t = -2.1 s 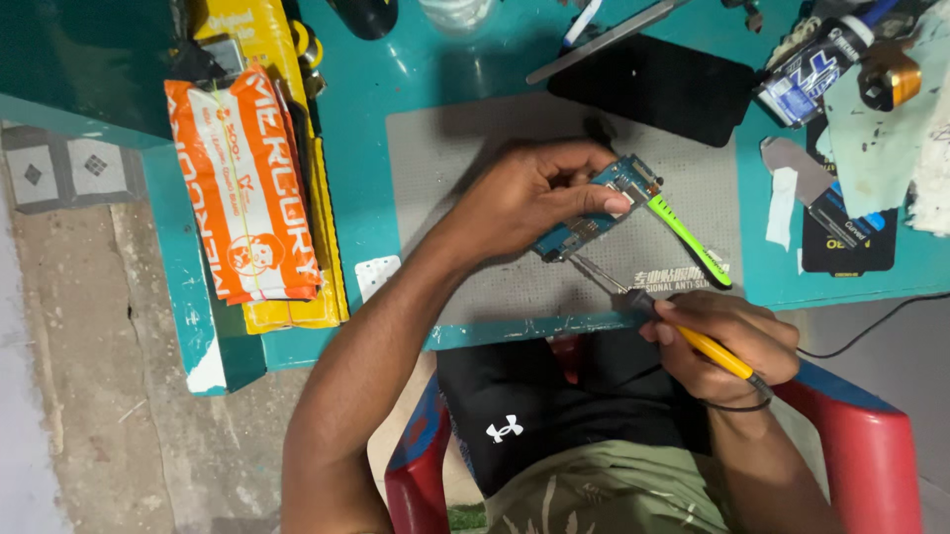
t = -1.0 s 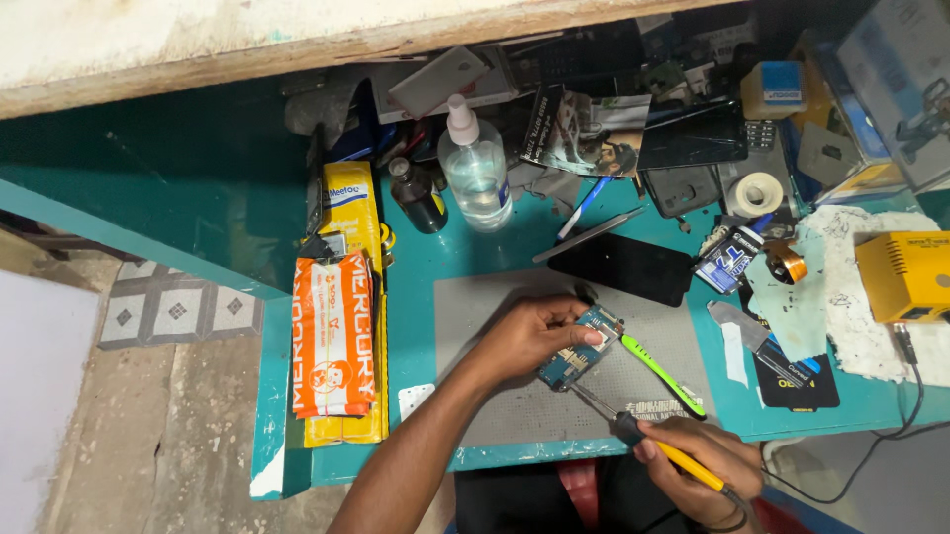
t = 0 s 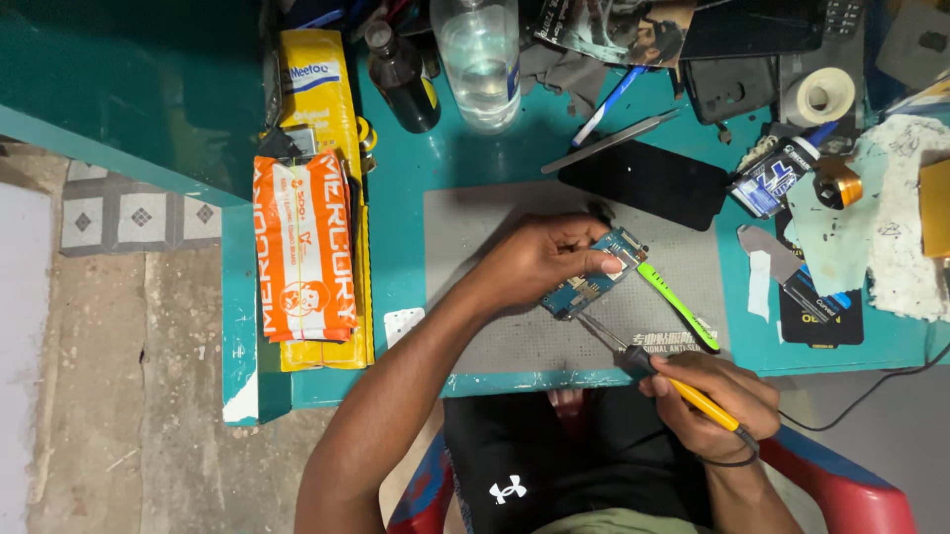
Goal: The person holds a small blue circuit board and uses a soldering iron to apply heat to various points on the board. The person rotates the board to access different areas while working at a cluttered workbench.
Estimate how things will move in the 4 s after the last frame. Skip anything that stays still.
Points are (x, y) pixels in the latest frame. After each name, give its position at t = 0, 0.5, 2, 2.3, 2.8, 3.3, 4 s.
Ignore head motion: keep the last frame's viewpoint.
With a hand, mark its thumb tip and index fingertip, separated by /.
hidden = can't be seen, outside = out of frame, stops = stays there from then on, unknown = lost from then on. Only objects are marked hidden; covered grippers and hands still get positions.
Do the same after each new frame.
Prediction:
small blue circuit board: (597, 279) (594, 266) stops
yellow-handled soldering iron: (668, 380) (662, 366) (661, 361) stops
left hand: (615, 264)/(617, 260) (616, 253)/(611, 250) stops
right hand: (654, 364)/(664, 355) (650, 353)/(660, 341) stops

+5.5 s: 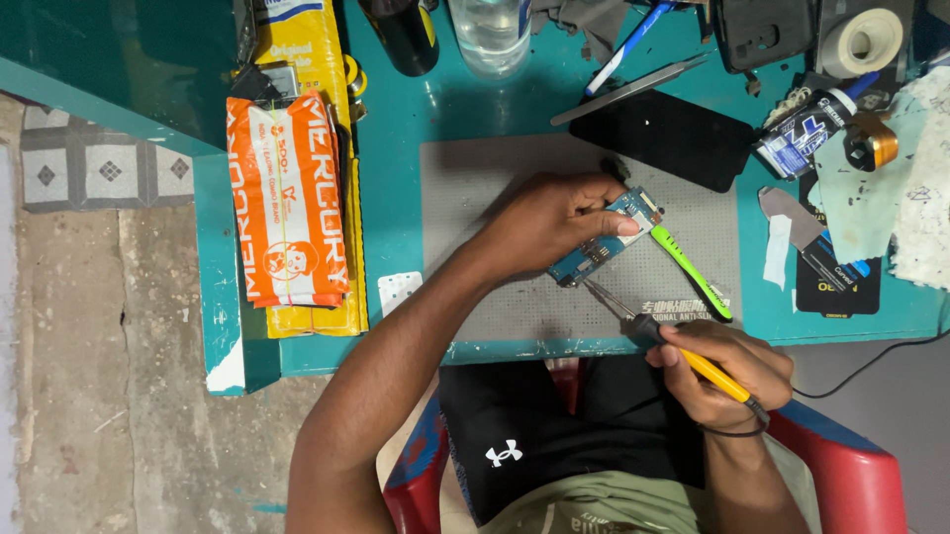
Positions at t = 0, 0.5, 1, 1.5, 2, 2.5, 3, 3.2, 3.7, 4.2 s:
left hand: (637, 228)/(631, 222) (636, 229)/(629, 221) (635, 227)/(624, 219) (635, 223)/(621, 223) (634, 223)/(621, 222) (634, 224)/(616, 223) (634, 225)/(620, 222) (633, 226)/(620, 222) (633, 224)/(619, 221) (629, 232)/(608, 215)

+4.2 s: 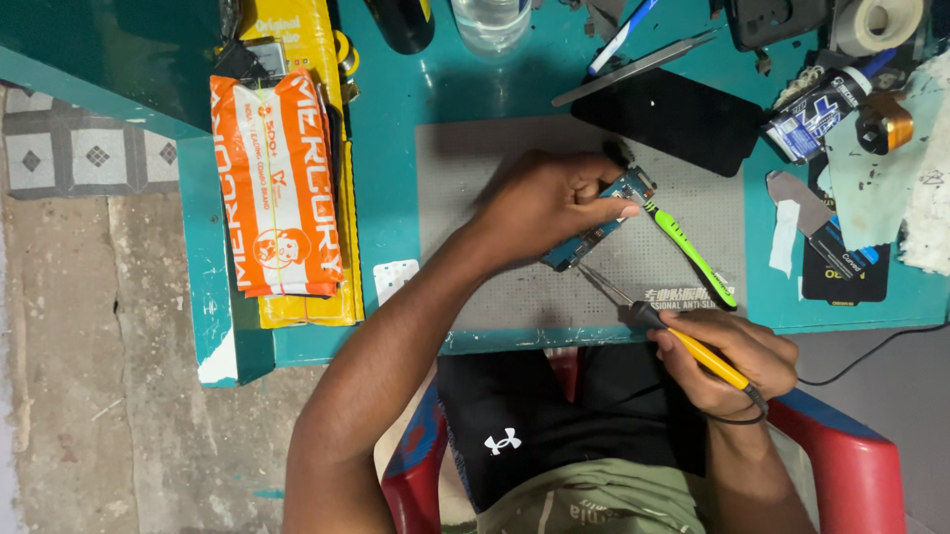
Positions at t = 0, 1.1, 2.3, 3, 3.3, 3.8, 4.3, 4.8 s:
small blue circuit board: (600, 225) (620, 205) stops
yellow-handled soldering iron: (669, 329) (661, 330) (682, 304) stops
left hand: (634, 215)/(612, 196) (645, 216)/(641, 183) (649, 209)/(643, 180) (646, 215)/(642, 189) stops
right hand: (660, 323)/(675, 308) (648, 323)/(667, 312) (657, 297)/(674, 278) stops

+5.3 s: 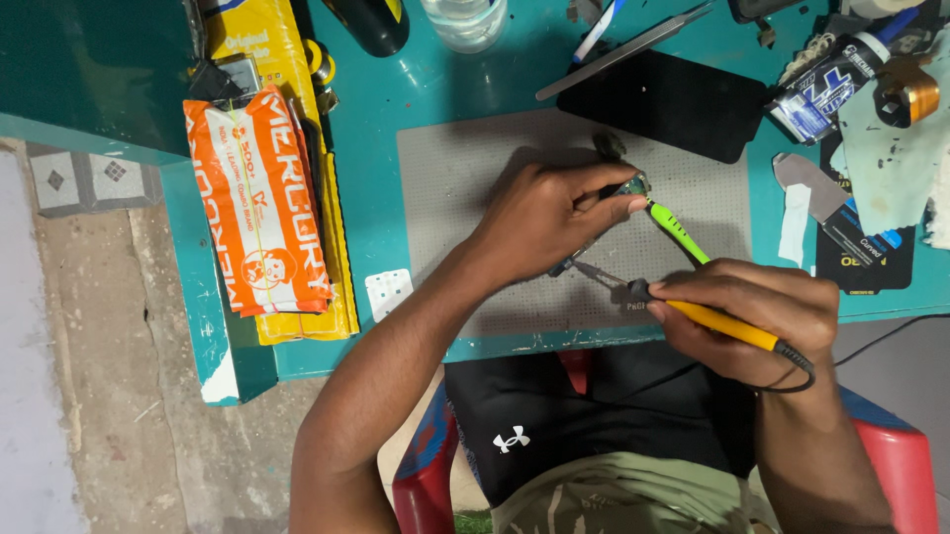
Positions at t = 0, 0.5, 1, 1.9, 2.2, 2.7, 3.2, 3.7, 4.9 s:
yellow-handled soldering iron: (675, 304) (670, 312) (663, 324) (668, 320) (664, 327) (657, 334) stops
right hand: (650, 299)/(658, 275) (645, 307)/(657, 287) (641, 314)/(656, 299) (649, 315)/(666, 295) (646, 322)/(662, 305) (643, 322)/(659, 310) stops

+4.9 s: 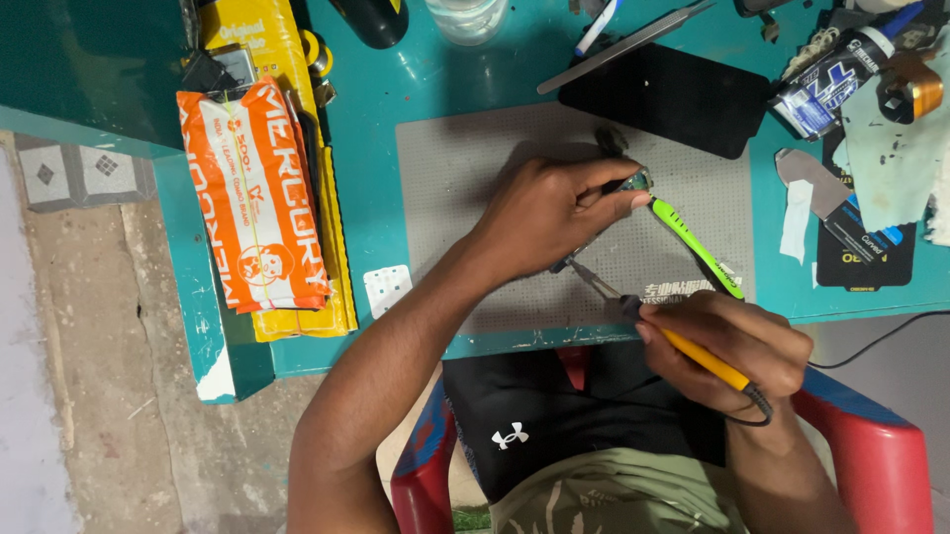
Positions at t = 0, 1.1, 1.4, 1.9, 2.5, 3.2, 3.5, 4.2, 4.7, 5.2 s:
small blue circuit board: (622, 194) (602, 222) stops
yellow-handled soldering iron: (661, 328) (681, 316) stops
right hand: (641, 311)/(657, 308) (663, 305)/(679, 291) (659, 308)/(674, 294) (659, 307)/(674, 293) (660, 308)/(674, 297) stops

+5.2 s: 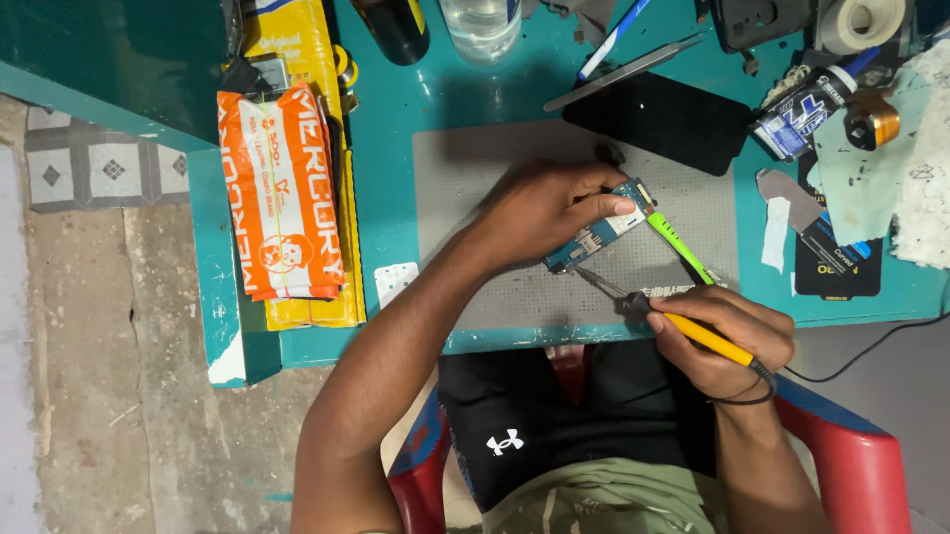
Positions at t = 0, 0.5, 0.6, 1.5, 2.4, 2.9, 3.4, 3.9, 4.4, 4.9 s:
yellow-handled soldering iron: (667, 316) (667, 317) (667, 317) (668, 317) (669, 317) (668, 317) (669, 317) (672, 319) (667, 321) (669, 336)
right hand: (651, 310)/(661, 297) (652, 312)/(662, 296) (652, 312)/(664, 296) (654, 309)/(666, 296) (653, 310)/(667, 296) (651, 310)/(665, 295) (654, 309)/(665, 297) (656, 310)/(669, 298) (654, 314)/(667, 302) (654, 324)/(674, 318)

